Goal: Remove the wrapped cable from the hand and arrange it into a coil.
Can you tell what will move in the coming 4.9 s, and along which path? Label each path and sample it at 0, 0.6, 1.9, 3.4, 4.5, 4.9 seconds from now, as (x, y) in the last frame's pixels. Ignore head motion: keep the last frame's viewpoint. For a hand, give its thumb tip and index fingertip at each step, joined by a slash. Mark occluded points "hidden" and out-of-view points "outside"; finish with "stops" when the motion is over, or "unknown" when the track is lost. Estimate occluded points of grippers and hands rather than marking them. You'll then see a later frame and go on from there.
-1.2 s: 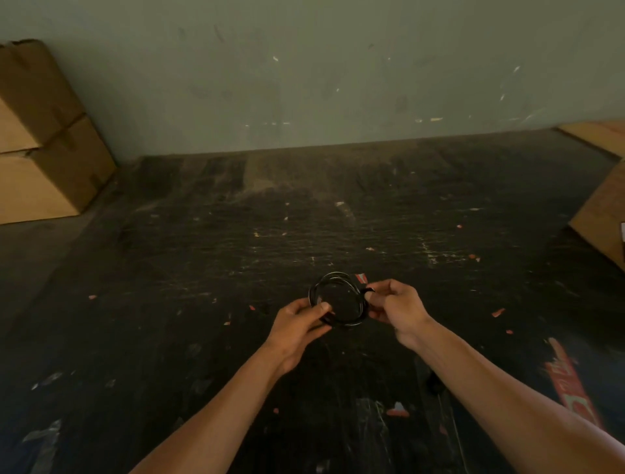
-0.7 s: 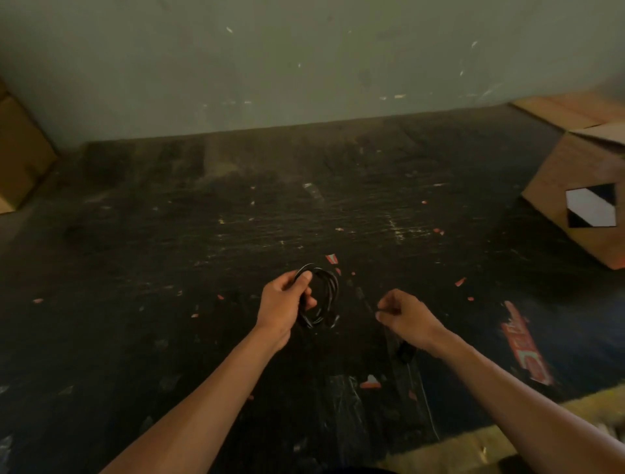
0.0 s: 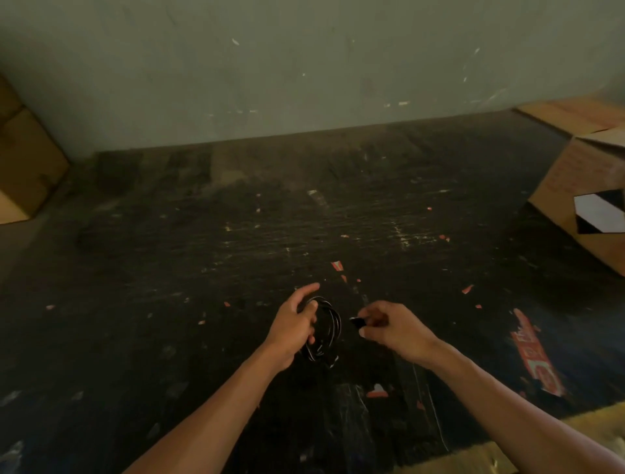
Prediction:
coiled black cable: (322, 331) (307, 323) (305, 304) (309, 318) (323, 319) (313, 307)
small black cable strap: (358, 323) (317, 300) (319, 322) (319, 303) hidden hidden
left hand: (313, 301)/(320, 286) (306, 287)/(317, 299) (305, 298)/(295, 277) (311, 307)/(317, 297) (312, 310)/(308, 293) (293, 308)/(282, 296)
right hand: (362, 331)/(356, 313) (323, 295)/(313, 289) (321, 328)/(319, 334) (320, 309)/(316, 294) (341, 289)/(335, 285) (337, 290)/(327, 285)

